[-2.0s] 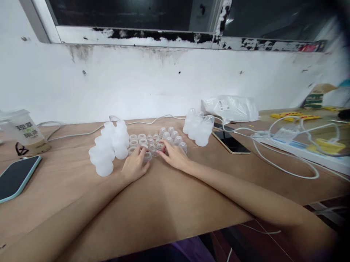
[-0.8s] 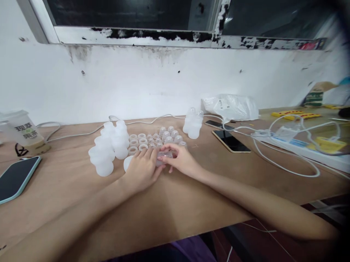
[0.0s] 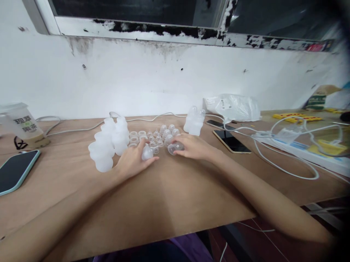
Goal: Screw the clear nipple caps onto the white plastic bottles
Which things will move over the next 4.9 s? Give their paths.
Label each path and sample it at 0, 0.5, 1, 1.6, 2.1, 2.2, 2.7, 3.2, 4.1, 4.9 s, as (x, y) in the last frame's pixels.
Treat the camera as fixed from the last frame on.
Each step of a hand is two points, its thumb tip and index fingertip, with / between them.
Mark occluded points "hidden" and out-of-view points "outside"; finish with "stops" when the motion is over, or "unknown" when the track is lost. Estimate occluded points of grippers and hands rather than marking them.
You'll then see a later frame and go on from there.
white plastic bottle: (140, 154) (141, 154) (148, 160) (148, 161) (133, 178) (131, 180) (120, 162) (114, 153) stops
translucent screw ring: (148, 152) (148, 152) (155, 157) (155, 159) (159, 162) (162, 161) (154, 165) (154, 167) (144, 154) hidden
clear silicone nipple: (155, 150) (155, 149) (161, 156) (161, 157) (165, 159) (167, 159) (160, 164) (160, 165) (157, 153) (155, 150)
left hand: (157, 157)/(148, 144) (156, 158)/(150, 145) (157, 164)/(154, 153) (158, 167)/(155, 149) (157, 175)/(159, 166) (155, 180)/(157, 175) (133, 159)/(134, 148) (115, 154)/(126, 144) (143, 166)/(146, 159) (137, 157)/(146, 154)
right hand: (175, 150)/(172, 143) (167, 150)/(164, 140) (155, 162)/(154, 155) (161, 155)/(161, 160) (169, 160)/(163, 161) (170, 160)/(165, 160) (163, 167)/(158, 161) (162, 170)/(157, 162) (162, 156)/(157, 153) (158, 147)/(155, 143)

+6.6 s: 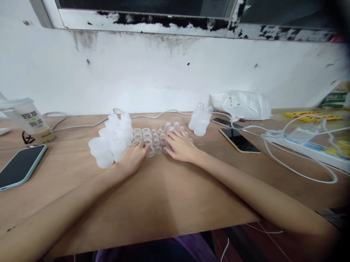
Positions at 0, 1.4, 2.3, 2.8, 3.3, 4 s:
white plastic bottle: (201, 127) (201, 127) (210, 125) (146, 164) (150, 157) (153, 158)
clear dome cap: (209, 111) (209, 111) (233, 104) (170, 158) (183, 153) hidden
translucent screw ring: (207, 116) (207, 116) (225, 111) (163, 160) (156, 153) (159, 155)
left hand: (142, 152)/(146, 150) (137, 152)/(146, 149) (156, 153)/(162, 139) (166, 166)/(160, 156) (162, 158)/(154, 147) (163, 162)/(157, 147)
right hand: (164, 148)/(162, 141) (173, 144)/(173, 131) (216, 105)/(218, 103) (162, 160)/(162, 154) (182, 160)/(181, 150) (161, 158)/(161, 153)

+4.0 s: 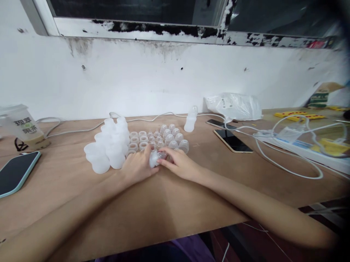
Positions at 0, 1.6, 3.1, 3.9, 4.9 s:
white plastic bottle: (150, 161) (149, 162) (97, 169) stops
translucent screw ring: (155, 158) (157, 161) (156, 165) (154, 168) (147, 163)
clear silicone nipple: (162, 155) (163, 159) (160, 165) (158, 166) (157, 158)
left hand: (159, 165)/(153, 150) (159, 171)/(159, 153) (108, 168)/(93, 154) (125, 180)/(121, 164) (147, 168)/(147, 163)
right hand: (157, 160)/(157, 156) (171, 164)/(164, 164) (165, 167)/(159, 162) (157, 169)/(156, 163) (159, 160)/(156, 154)

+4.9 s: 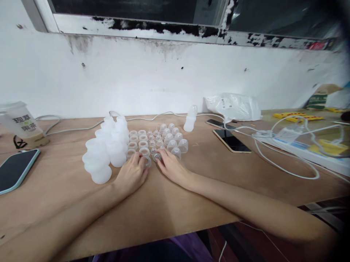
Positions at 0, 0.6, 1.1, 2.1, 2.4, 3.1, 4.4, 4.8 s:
white plastic bottle: (189, 123) (189, 123) (196, 116) (141, 161) (143, 163) (151, 157) (117, 166) (111, 161)
clear dome cap: (194, 110) (194, 110) (204, 103) (200, 151) (189, 155) hidden (189, 150) (189, 150)
translucent screw ring: (192, 115) (192, 115) (201, 107) (149, 155) (151, 156) (160, 154) (155, 169) (153, 169)
clear silicone nipple: hidden hidden hidden (155, 149) (156, 150) (167, 152) (161, 167) (160, 167)
left hand: (146, 167)/(147, 162) (145, 166)/(147, 161) (148, 168)/(150, 153) (148, 166)/(146, 152) (152, 167)/(149, 151) (158, 161)/(156, 137) (125, 161)/(130, 154) (129, 166)/(132, 159)
right hand: (158, 159)/(155, 153) (168, 139)/(168, 126) (197, 106)/(205, 98) (198, 153)/(201, 146) (188, 158)/(190, 146) (162, 159)/(158, 146) (162, 171)/(156, 166) (160, 170)/(155, 166)

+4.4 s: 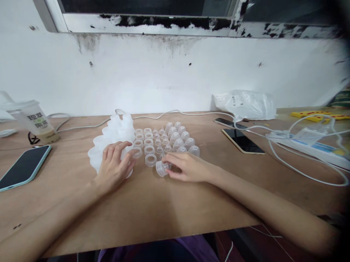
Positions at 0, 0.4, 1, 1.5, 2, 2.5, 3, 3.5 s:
white plastic bottle: (124, 164) (118, 159) stops
translucent screw ring: (161, 169) (160, 169) (142, 155) hidden hidden hidden hidden (139, 160)
clear silicone nipple: (167, 167) (166, 167) (174, 150) (168, 155) (169, 157) hidden hidden hidden
left hand: (131, 160)/(136, 152) (135, 165)/(138, 158) (146, 161)/(148, 153) (140, 160)/(145, 161) (138, 160)/(141, 161) (142, 161)/(144, 151) (142, 161)/(143, 153) (136, 154)/(130, 142)
right hand: (168, 170)/(162, 165) (166, 170)/(161, 165) (170, 153)/(165, 147) (170, 158)/(169, 156) (168, 159)/(170, 154) (163, 156)/(165, 150) (167, 156)/(169, 151) (157, 172)/(152, 164)

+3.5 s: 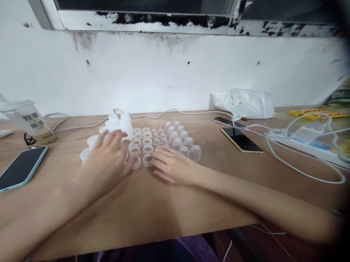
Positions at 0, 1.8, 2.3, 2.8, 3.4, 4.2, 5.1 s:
right hand: (155, 172)/(150, 164) (112, 209)/(100, 195) (144, 207)/(130, 187) (146, 192)/(133, 181) (171, 185)/(157, 179) (166, 180)/(154, 175) (164, 164)/(161, 147)

